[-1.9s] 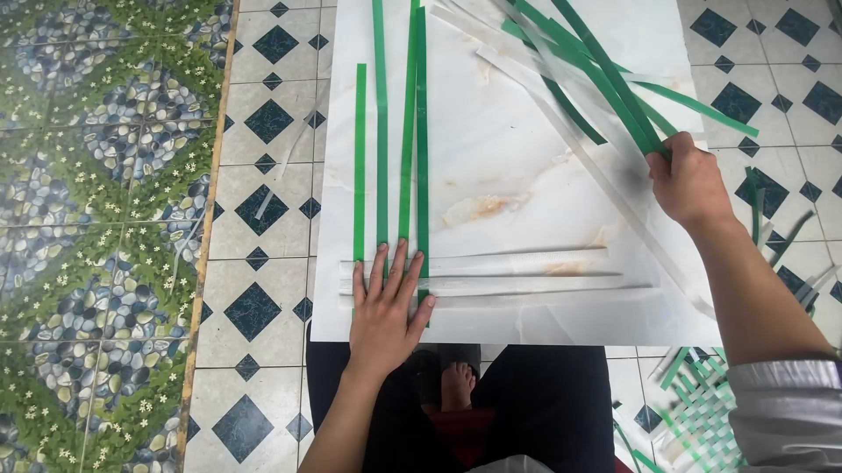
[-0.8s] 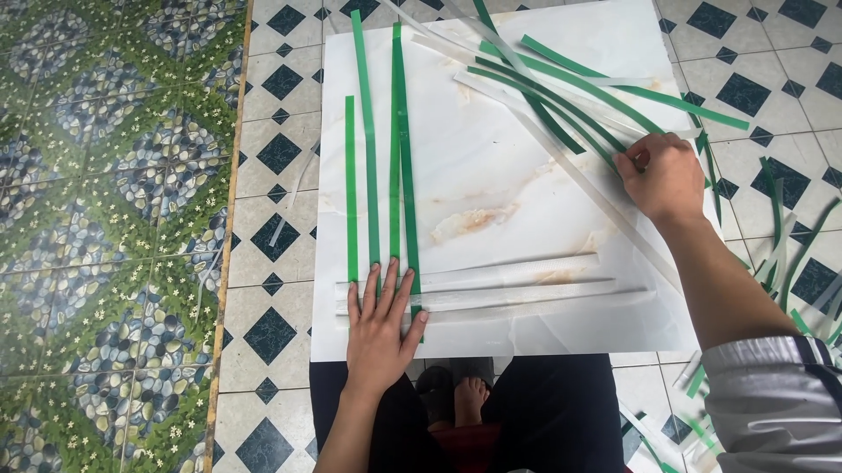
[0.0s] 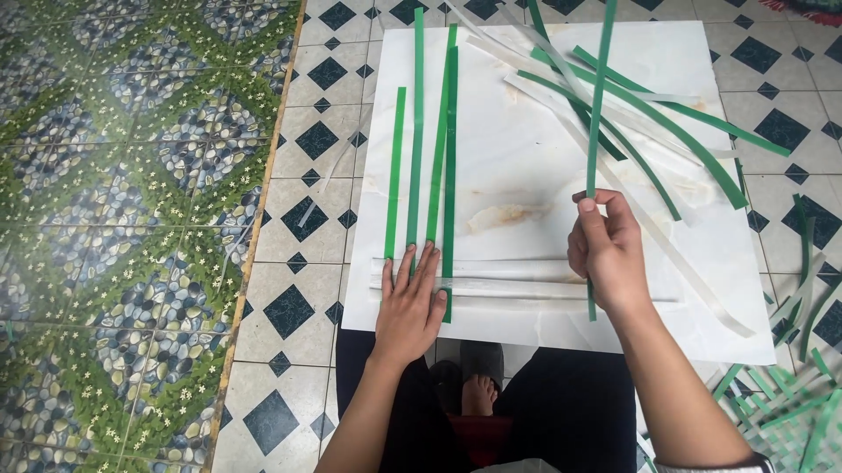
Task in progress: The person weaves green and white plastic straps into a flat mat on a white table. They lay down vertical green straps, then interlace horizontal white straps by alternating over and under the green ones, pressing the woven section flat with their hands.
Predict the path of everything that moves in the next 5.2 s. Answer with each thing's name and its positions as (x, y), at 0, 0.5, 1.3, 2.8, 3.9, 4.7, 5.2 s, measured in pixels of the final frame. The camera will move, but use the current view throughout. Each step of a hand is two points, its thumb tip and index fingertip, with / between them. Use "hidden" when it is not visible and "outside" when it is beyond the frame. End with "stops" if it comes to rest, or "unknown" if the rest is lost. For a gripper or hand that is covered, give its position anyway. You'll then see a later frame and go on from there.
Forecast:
short bright green strap: (395, 191) (395, 191) (395, 191) (395, 191) (395, 191) (381, 207) (419, 211)
long green strap: (416, 155) (416, 155) (416, 155) (416, 155) (416, 155) (434, 164) (423, 165)
dark teal-green strap: (593, 138) (509, 135) (509, 119) (480, 152) (460, 200) (464, 185) (461, 201)
translucent white strap: (493, 268) (493, 268) (493, 268) (493, 268) (497, 273) (512, 272) (511, 268)
translucent white strap: (500, 286) (500, 286) (500, 286) (500, 286) (505, 291) (513, 289) (518, 287)
long translucent white strap: (520, 301) (520, 301) (520, 301) (520, 301) (523, 307) (531, 302) (538, 303)
left hand: (446, 291)/(441, 251) (454, 296)/(450, 259) (457, 297)/(450, 259) (447, 282)/(450, 260) (448, 284)/(453, 262) (397, 312)/(388, 247) (416, 329)/(427, 261)
right hand: (590, 203)/(577, 201) (521, 198)/(505, 193) (503, 173)/(502, 168) (478, 214)/(485, 212) (475, 323)/(472, 263) (467, 320)/(469, 256) (464, 319)/(466, 257)

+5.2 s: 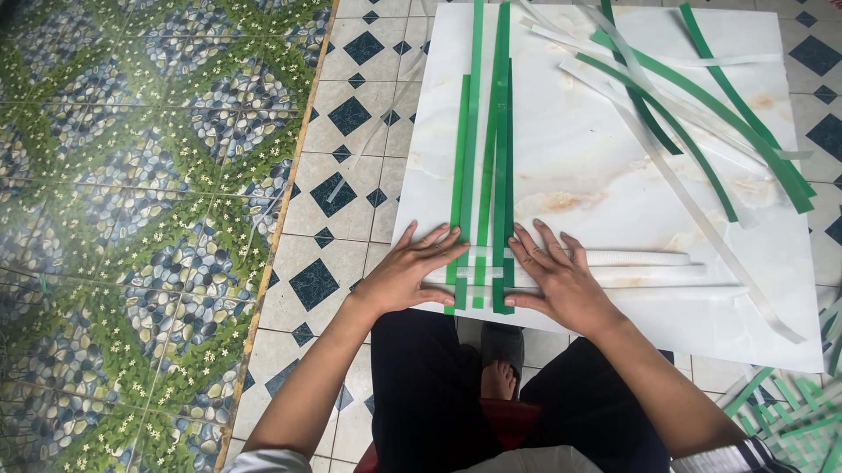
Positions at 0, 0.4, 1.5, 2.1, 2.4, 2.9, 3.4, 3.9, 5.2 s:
short bright green strap: (458, 193) (422, 227) (458, 202) (481, 192) (475, 200) stops
long green strap: (471, 145) (411, 181) (468, 153) (497, 150) (487, 154) (483, 158) stops
long bright green strap: (488, 158) (431, 188) (425, 197) (451, 178) (447, 179) (444, 175) (443, 175) (442, 173) (483, 169)
dark green strap: (500, 160) (443, 188) (465, 174) (481, 171) (472, 175) stops
dark teal-green strap: (509, 184) (454, 206) (437, 193) (455, 159) (472, 181) (494, 190) (506, 186) (507, 186) (510, 180)
translucent white strap: (553, 256) (525, 250) (550, 265) (563, 263) (557, 259) (551, 253) (550, 255) (554, 251) (558, 250)
translucent white strap: (559, 276) (538, 263) (557, 278) (570, 285) (569, 288) (562, 282) (562, 282) (567, 281) (573, 281)
long translucent white strap: (579, 293) (572, 277) (580, 312) (588, 313) (586, 316) (583, 314) (587, 315) (585, 311) (594, 321)
left hand: (456, 308)/(472, 242) (449, 336)/(450, 279) (456, 311)/(470, 260) (466, 299)/(484, 253) stops
right hand: (503, 304)/(509, 242) (490, 282)/(476, 250) (516, 291)/(504, 250) (527, 268)/(514, 238) (522, 272)/(511, 243) (550, 292)/(520, 236) (537, 292)/(519, 250) (504, 308)/(489, 260) (488, 287)/(485, 258)

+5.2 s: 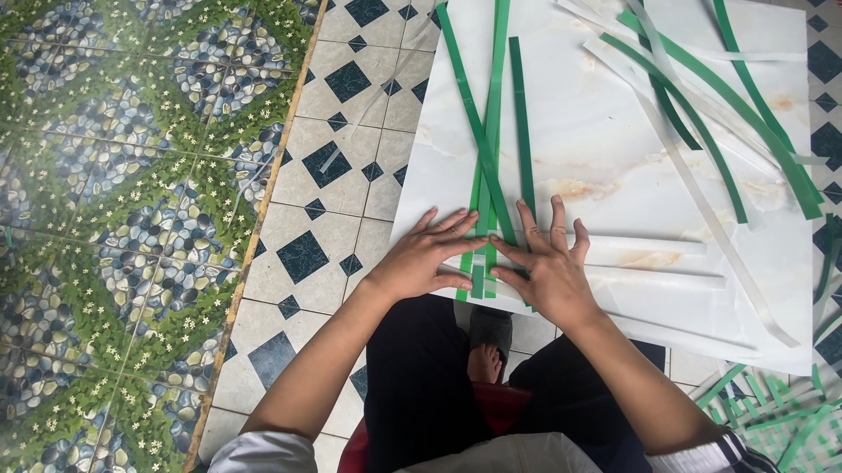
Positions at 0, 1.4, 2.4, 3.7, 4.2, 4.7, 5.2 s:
short bright green strap: (476, 184) (472, 170) (478, 173) stops
dark green strap: (484, 151) (510, 158) stops
left hand: (474, 290)/(489, 240) (488, 286)/(489, 237) (465, 290)/(482, 228) (482, 296)/(489, 236) (472, 269)/(488, 240) (476, 266)/(485, 240) (461, 284)/(484, 236)
right hand: (492, 274)/(491, 244) (500, 298)/(502, 243) (495, 285)/(495, 234) (503, 296)/(494, 233) (501, 289)/(495, 238) stops

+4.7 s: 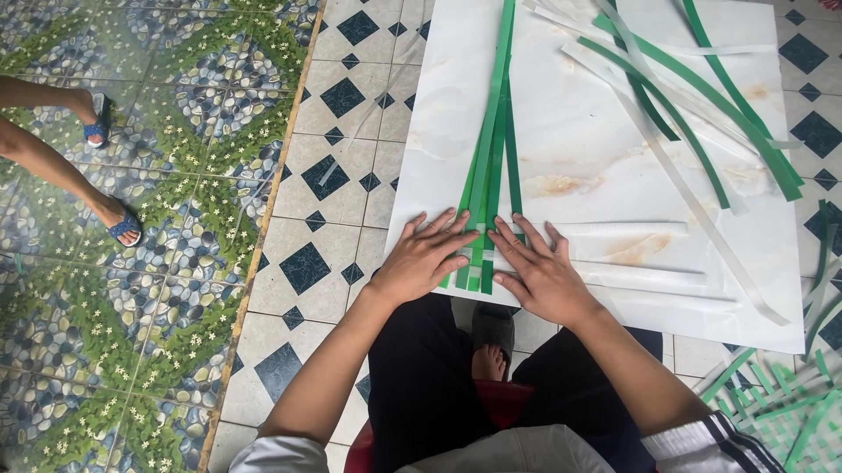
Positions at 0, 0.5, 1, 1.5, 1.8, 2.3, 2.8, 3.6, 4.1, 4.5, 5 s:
translucent white strap: (559, 229) (559, 231) (560, 229) (561, 228) (562, 229) (563, 230) (564, 231) (568, 225) (573, 224) stops
left hand: (469, 261)/(478, 236) (457, 279)/(476, 232) (460, 283)/(477, 238) (462, 288)/(475, 222) (462, 285)/(477, 233) (469, 283)/(478, 242) (500, 289)/(488, 231) (500, 280)/(497, 233) stops
right hand: (494, 278)/(488, 234) (495, 276)/(488, 237) (486, 282)/(487, 235) (485, 285)/(487, 237) (485, 284)/(487, 236) (486, 284)/(488, 236) (486, 286)/(492, 231) (508, 293)/(513, 211) (500, 290)/(507, 215) (501, 289)/(508, 213) (499, 291)/(502, 223)

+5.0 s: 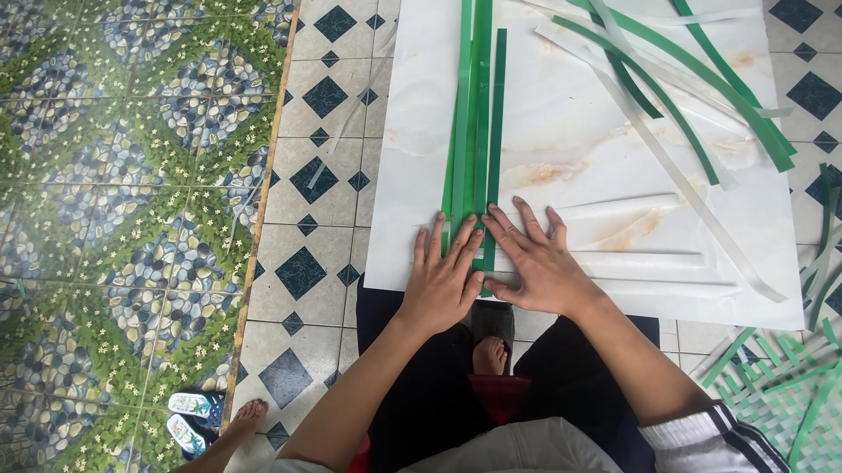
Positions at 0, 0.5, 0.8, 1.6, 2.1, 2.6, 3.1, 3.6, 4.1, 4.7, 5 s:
short bright green strap: (451, 158) (453, 157) (440, 159) (450, 157) (456, 162) (444, 166) (460, 158) (449, 157) (451, 160) (462, 126) (458, 122)
long green strap: (460, 131) (464, 130) (464, 131) (464, 128) (456, 132) (457, 135) (477, 129) (468, 127) (472, 120) (485, 95) (479, 91)
long bright green strap: (471, 139) (474, 138) (474, 139) (475, 136) (474, 140) (473, 143) (486, 137) (477, 133) (480, 132) (491, 111) (487, 110)
dark green strap: (482, 145) (486, 144) (486, 144) (486, 144) (484, 142) (486, 145) (496, 142) (489, 140) (493, 142) (502, 119) (497, 118)
dark teal-green strap: (495, 158) (496, 157) (497, 157) (498, 157) (498, 155) (497, 158) (508, 154) (500, 156) (504, 157) (511, 134) (506, 133)
translucent white strap: (559, 214) (560, 213) (562, 212) (564, 212) (563, 211) (561, 213) (571, 213) (567, 212) (572, 210) (566, 180) (560, 166)
translucent white strap: (572, 263) (573, 262) (575, 261) (576, 261) (574, 252) (574, 254) (577, 253) (575, 252) (579, 251) (580, 218) (572, 210)
long translucent white strap: (585, 285) (586, 285) (588, 283) (589, 283) (591, 282) (590, 285) (586, 291) (587, 289) (591, 287) (596, 261) (590, 252)
left hand: (480, 275)/(482, 233) (477, 258)/(464, 212) (475, 254)/(462, 211) (476, 255)/(463, 211) (432, 258)/(454, 207) (450, 257)/(455, 215) (472, 274)/(473, 226) (466, 266)/(465, 220) (467, 265)/(464, 220) (480, 224)/(475, 179) (473, 219)/(476, 175)
right hand: (486, 288)/(483, 218) (491, 288)/(483, 225) (492, 287)/(482, 224) (493, 288)/(484, 226) (482, 291)/(484, 223) (477, 294)/(485, 224) (486, 294)/(492, 222) (479, 291)/(486, 221) (483, 290)/(492, 221) (490, 223)/(498, 176) (487, 215)/(492, 171)

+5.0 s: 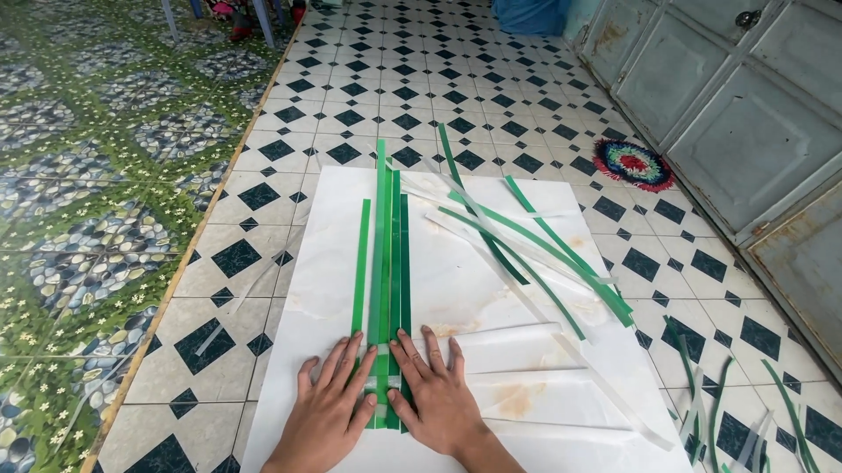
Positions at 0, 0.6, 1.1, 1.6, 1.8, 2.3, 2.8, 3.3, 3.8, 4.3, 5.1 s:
translucent white strap: (454, 336) (461, 348) (465, 349) (458, 350) (454, 346) (454, 346) (454, 346) (456, 356) (464, 368) (467, 384) (462, 375)
translucent white strap: (471, 380) (474, 386) (478, 387) (474, 386) (471, 388) (464, 387) (471, 397) (472, 403) (478, 404) (480, 410) (475, 404)
left hand: (375, 394)/(377, 347) (363, 397)/(364, 350) (352, 425)/(356, 343) (364, 421)/(363, 348) (361, 431)/(349, 346) (390, 430)/(376, 380) (417, 417)/(387, 352) (411, 418)/(394, 358) (408, 418)/(395, 365) (412, 429)/(391, 359) (351, 448)/(354, 348)
right hand: (388, 390)/(394, 342) (397, 393)/(393, 348) (415, 436)/(409, 346) (405, 437)/(406, 344) (411, 439)/(418, 340) (428, 428)/(424, 375) (421, 429)/(420, 387) (409, 401)/(415, 358) (407, 405)/(419, 364) (408, 410)/(420, 379) (384, 447)/(387, 358)

